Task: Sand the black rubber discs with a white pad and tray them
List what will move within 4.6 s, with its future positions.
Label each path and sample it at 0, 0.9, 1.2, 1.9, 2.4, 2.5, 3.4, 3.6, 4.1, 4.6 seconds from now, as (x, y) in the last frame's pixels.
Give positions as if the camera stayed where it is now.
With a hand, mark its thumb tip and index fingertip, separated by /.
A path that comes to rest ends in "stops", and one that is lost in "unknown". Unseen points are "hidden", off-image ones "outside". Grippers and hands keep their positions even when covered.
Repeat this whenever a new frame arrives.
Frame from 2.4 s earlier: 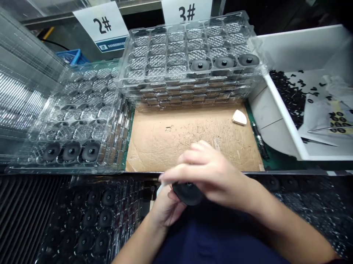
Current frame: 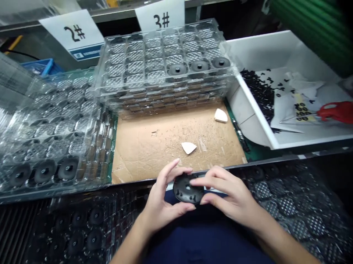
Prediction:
black rubber disc: (189, 189) (303, 164) (311, 163) hidden hidden hidden hidden hidden hidden hidden
right hand: (202, 193)/(193, 186) (319, 158)/(323, 159) (329, 172)/(336, 173) (274, 136)/(279, 133) (277, 139)/(276, 136) (281, 141)/(273, 137) (292, 153)/(272, 138) (292, 151)/(272, 138) stops

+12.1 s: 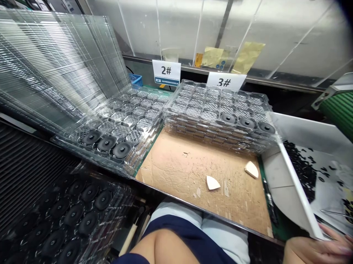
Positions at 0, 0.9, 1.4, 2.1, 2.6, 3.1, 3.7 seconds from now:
black rubber disc: hidden outside outside outside (224, 217) (168, 173) (172, 170)
white triangular sanding pad: (212, 183) (212, 183) (212, 183) (212, 183) (212, 183) (210, 181) (198, 176)

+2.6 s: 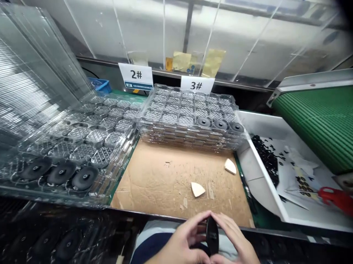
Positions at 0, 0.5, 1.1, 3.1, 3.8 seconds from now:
black rubber disc: (212, 236) (149, 197) (151, 196) (205, 213) (185, 202)
white triangular sanding pad: (197, 189) (196, 190) (182, 191) (204, 190) (200, 199)
left hand: outside/(211, 214) (144, 201)/(153, 187) (147, 203)/(156, 184) (200, 218)/(203, 202) (172, 208)/(183, 190)
right hand: (209, 258)/(211, 214) (195, 195)/(195, 184) (179, 193)/(174, 188) (214, 197)/(201, 191) (201, 199)/(198, 195)

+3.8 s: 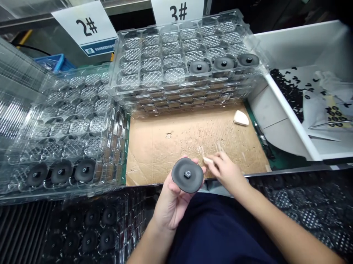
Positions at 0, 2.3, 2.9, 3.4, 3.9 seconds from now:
black rubber disc: (188, 175) (185, 189) (192, 194) (198, 199) hidden
white triangular sanding pad: (208, 161) (205, 151) (171, 192) (184, 187) (198, 181)
left hand: (173, 185)/(185, 160) (170, 200)/(186, 165) unknown
right hand: (209, 161)/(206, 158) (206, 154)/(196, 150) (200, 188)/(178, 191) (204, 184)/(185, 188) (215, 179)/(192, 181)

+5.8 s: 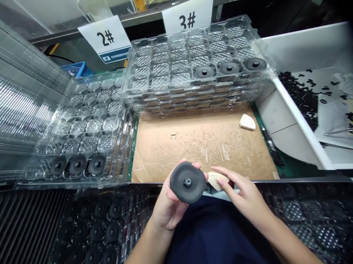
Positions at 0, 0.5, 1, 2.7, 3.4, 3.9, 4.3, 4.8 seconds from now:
black rubber disc: (188, 183) (195, 189) (192, 183) (195, 195) (180, 178) (191, 184) (186, 189) (178, 196)
white triangular sanding pad: (217, 180) (237, 165) (197, 171) (190, 164) (175, 194) (204, 181) (200, 168) (197, 159)
left hand: (174, 195)/(185, 163) (182, 203)/(193, 168) (190, 202)/(187, 168) (186, 200)/(193, 172) (181, 188)/(178, 164) (192, 200)/(187, 168) unknown
right hand: (218, 178)/(211, 169) (233, 170)/(223, 158) (208, 183)/(193, 168) (201, 169)/(185, 165) (183, 194)/(169, 188) (208, 184)/(194, 176) (190, 191)/(171, 185) (200, 158)/(196, 150)

